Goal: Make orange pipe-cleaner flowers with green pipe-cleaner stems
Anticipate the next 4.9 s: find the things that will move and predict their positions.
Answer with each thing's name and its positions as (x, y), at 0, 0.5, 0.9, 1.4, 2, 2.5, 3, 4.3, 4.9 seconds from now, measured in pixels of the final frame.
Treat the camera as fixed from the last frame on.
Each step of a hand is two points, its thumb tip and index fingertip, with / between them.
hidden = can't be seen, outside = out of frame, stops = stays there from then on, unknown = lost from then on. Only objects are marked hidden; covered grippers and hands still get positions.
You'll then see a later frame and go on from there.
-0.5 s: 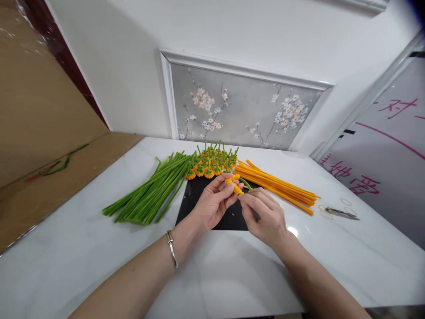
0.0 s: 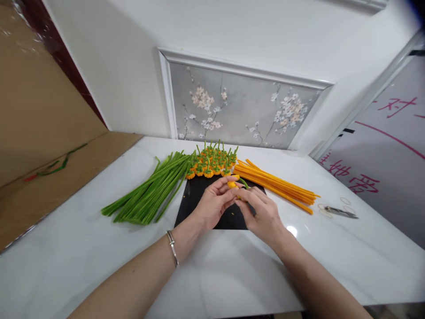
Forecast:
orange pipe-cleaner flower with green stem: (233, 183) (237, 193) (239, 196) (238, 192) (240, 190) (237, 188) (238, 194) (240, 193) (245, 188)
left hand: (239, 189)/(236, 180) (234, 191)/(239, 184) (238, 199)/(245, 195) (240, 198)/(242, 190) (238, 192)/(242, 190) (237, 191)/(240, 188) (238, 198)/(245, 193) (239, 194)/(243, 192) (239, 192)/(240, 186)
right hand: (241, 201)/(233, 194) (248, 200)/(248, 187) (251, 198)/(249, 193) (251, 197)/(247, 195) (254, 192)/(247, 192) (250, 195)/(250, 198) (250, 195)/(250, 199) (253, 195)/(253, 199) (256, 191)/(257, 195)

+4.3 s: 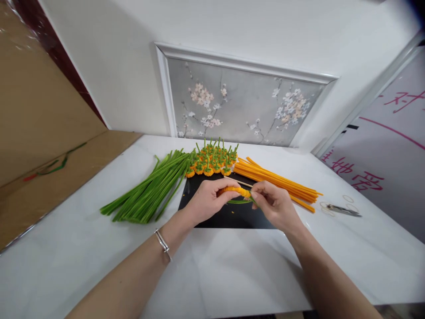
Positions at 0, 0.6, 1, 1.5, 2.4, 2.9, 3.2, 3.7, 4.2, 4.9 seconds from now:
right hand: (253, 193)/(253, 197) (255, 190)/(257, 193) (254, 192)/(255, 196) (253, 191)/(253, 196) (253, 193)/(254, 189) (255, 193)/(257, 189) (255, 194)/(255, 191) (254, 197)/(251, 196) stops

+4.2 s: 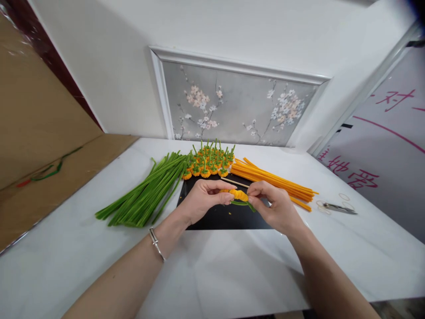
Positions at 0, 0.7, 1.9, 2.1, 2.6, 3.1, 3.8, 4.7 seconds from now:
orange pipe-cleaner flower with green stem: (238, 195) (238, 195) (231, 190) (231, 184) (237, 190) (235, 193) stops
left hand: (235, 197)/(236, 189) (234, 198)/(235, 189) (231, 194)/(229, 180) (229, 183)/(226, 177) (234, 191)/(238, 183) (235, 192)/(241, 186) (233, 194)/(236, 194) (231, 182)/(235, 188)
right hand: (250, 197)/(249, 197) (252, 197)/(250, 197) (243, 195)/(238, 197) (242, 192)/(236, 194) (244, 182)/(242, 182) (238, 188)/(238, 192) (239, 189)/(242, 193) (237, 185)/(238, 191)

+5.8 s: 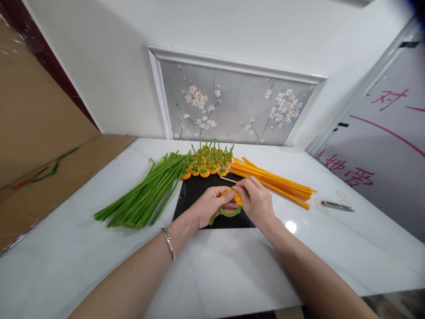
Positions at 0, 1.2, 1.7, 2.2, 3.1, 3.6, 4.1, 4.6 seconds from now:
left hand: (239, 193)/(236, 200) (237, 195)/(236, 193) (239, 195)/(235, 195) (239, 195)/(236, 196) (238, 204)/(238, 188) (237, 195)/(238, 196) (233, 198)/(235, 194) (234, 197)/(236, 201)
right hand: (239, 185)/(237, 192) (239, 191)/(236, 196) (239, 190)/(237, 195) (238, 192)/(238, 195) (241, 191)/(236, 189) (247, 192)/(237, 192) (242, 194)/(234, 195) (240, 194)/(235, 193)

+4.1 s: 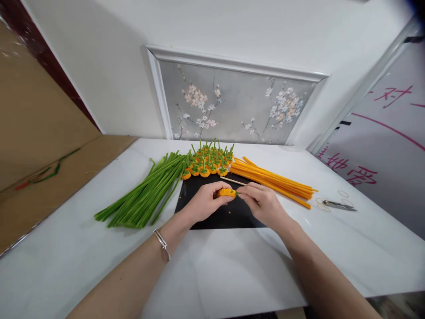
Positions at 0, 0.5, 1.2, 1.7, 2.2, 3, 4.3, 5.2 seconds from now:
right hand: (242, 194)/(234, 195) (240, 194)/(235, 193) (240, 190)/(240, 192) (243, 188)/(241, 189) (239, 194)/(238, 193) (241, 192)/(237, 193) (249, 189)/(250, 193) (241, 192)/(237, 197)

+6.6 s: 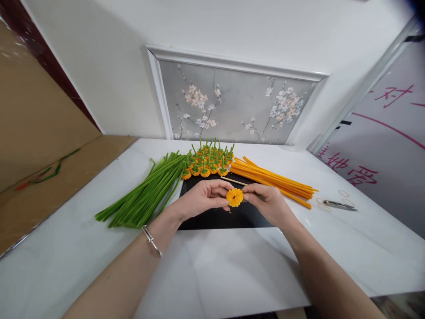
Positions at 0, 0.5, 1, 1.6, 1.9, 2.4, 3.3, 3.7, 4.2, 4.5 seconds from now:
left hand: (231, 205)/(235, 193) (237, 214)/(241, 188) (233, 206)/(239, 193) (238, 203)/(238, 190) (237, 201)/(236, 189) (225, 183)/(233, 178) (241, 201)/(241, 186) (233, 203)/(244, 186) (233, 213)/(243, 198) (237, 215)/(247, 196)

